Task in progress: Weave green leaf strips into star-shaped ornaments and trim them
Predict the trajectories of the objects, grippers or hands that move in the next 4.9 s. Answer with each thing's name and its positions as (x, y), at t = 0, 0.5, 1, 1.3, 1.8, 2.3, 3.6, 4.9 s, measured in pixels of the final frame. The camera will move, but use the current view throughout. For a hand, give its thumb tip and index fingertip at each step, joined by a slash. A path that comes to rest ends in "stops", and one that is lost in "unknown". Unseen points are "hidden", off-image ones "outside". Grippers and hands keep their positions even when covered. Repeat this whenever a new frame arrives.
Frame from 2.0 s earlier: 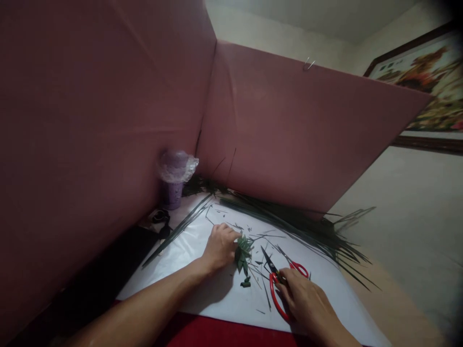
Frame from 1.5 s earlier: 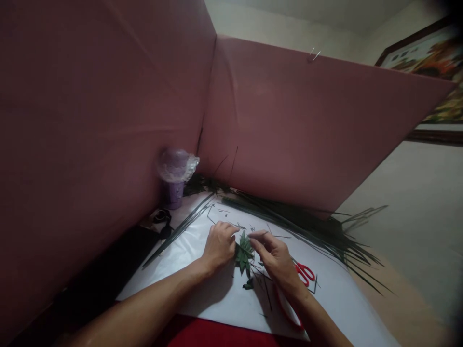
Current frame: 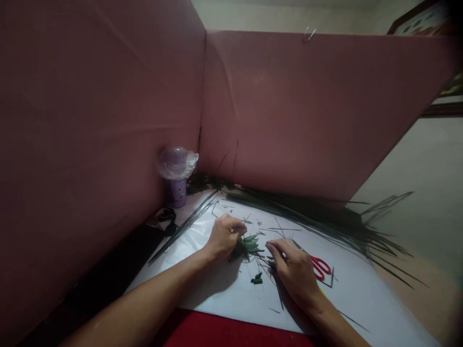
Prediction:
woven green leaf star ornament: (247, 247) (245, 245) (246, 252) (245, 255) (244, 261) (247, 262) (256, 234) (253, 237)
left hand: (243, 229)/(247, 230) (240, 228)/(246, 230) (244, 232)/(249, 234) (243, 231)/(248, 235) (243, 234)/(247, 239) (247, 235)/(251, 241) (246, 237)/(249, 243) (244, 230)/(248, 234)

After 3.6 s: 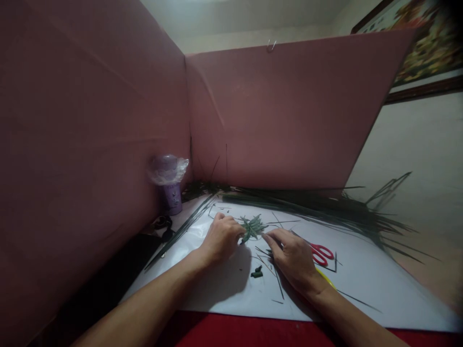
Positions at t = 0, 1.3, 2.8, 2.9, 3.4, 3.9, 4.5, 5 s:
woven green leaf star ornament: (251, 228) (249, 232) (243, 220) (244, 220) (250, 229) (261, 230) stops
left hand: (241, 233)/(245, 239) (239, 226)/(243, 229) (235, 210)/(238, 211) (235, 211)/(239, 211) (239, 215)/(242, 212) (253, 229)/(259, 225) (261, 251)/(273, 258) (264, 256)/(271, 261)
right hand: (267, 235)/(266, 243) (267, 235)/(266, 243) (266, 235)/(266, 243) (265, 235)/(266, 243) (263, 234)/(263, 224) (265, 230)/(266, 234) stops

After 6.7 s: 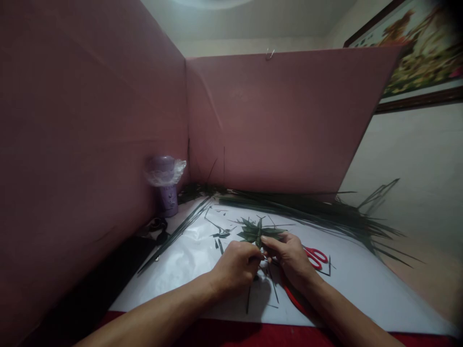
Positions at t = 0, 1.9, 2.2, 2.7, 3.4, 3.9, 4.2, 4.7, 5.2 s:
woven green leaf star ornament: (258, 233) (250, 239) (252, 240) (255, 242) (256, 240) (255, 239) (254, 234) (249, 241) (250, 232)
left hand: (256, 261)/(267, 266) (245, 240)/(249, 244) unknown
right hand: (261, 236)/(266, 243) (273, 223)/(269, 226) (276, 224)/(270, 227) (276, 223)/(268, 227) stops

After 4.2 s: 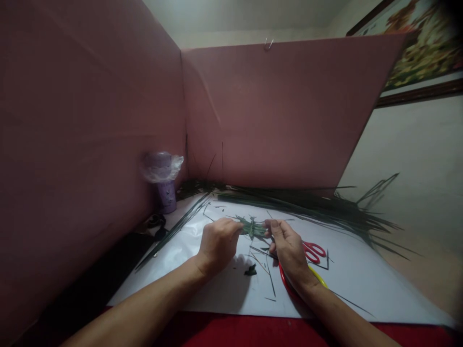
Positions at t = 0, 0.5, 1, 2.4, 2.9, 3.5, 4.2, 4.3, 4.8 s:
woven green leaf star ornament: (251, 229) (246, 236) (247, 227) (245, 235) (246, 227) (246, 228) (245, 230) (245, 229) (249, 244)
right hand: (272, 219)/(265, 225) (273, 220)/(265, 225) (272, 221)/(264, 225) (269, 221)/(263, 227) (269, 222)/(263, 228) (268, 223)/(262, 228) (268, 223)/(262, 229) (267, 223)/(262, 229) (256, 235)/(256, 225)

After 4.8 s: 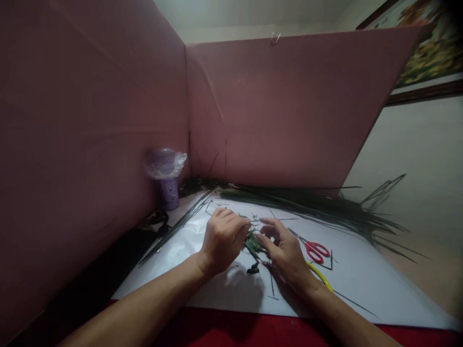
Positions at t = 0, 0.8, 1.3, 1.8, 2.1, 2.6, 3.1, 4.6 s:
woven green leaf star ornament: (252, 242) (260, 236) (262, 235) (259, 238) (260, 237) (262, 238) (260, 236) (255, 236)
left hand: (248, 224)/(251, 229) (246, 224)/(254, 216) (252, 234)/(257, 224) (255, 233)/(260, 228) (256, 234)/(260, 229) (258, 237)/(264, 235) (265, 241)/(264, 229) (250, 232)/(251, 232)
right hand: (259, 233)/(259, 223) (265, 226)/(263, 232) (267, 224)/(266, 227) (263, 227)/(262, 231) (263, 228)/(263, 231) (264, 231)/(263, 230) (264, 226)/(262, 230) (297, 220)/(299, 229)

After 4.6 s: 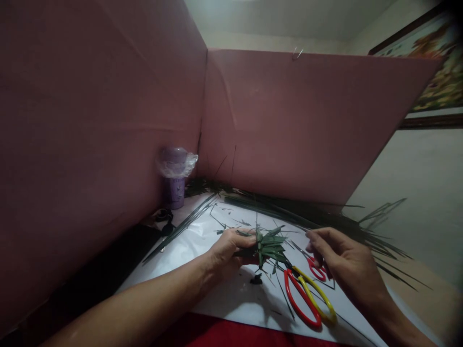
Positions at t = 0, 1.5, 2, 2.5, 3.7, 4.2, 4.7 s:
woven green leaf star ornament: (265, 247) (277, 268) (280, 272) (280, 274) (279, 272) (283, 272) (284, 272)
large scissors with red and yellow handles: (298, 283) hidden (348, 314) (351, 316) (352, 322) (352, 327) (352, 331)
left hand: (260, 242)/(260, 242) (277, 263)/(273, 253) (284, 268)/(282, 263) (281, 269)/(288, 269) (274, 268)/(286, 270) stops

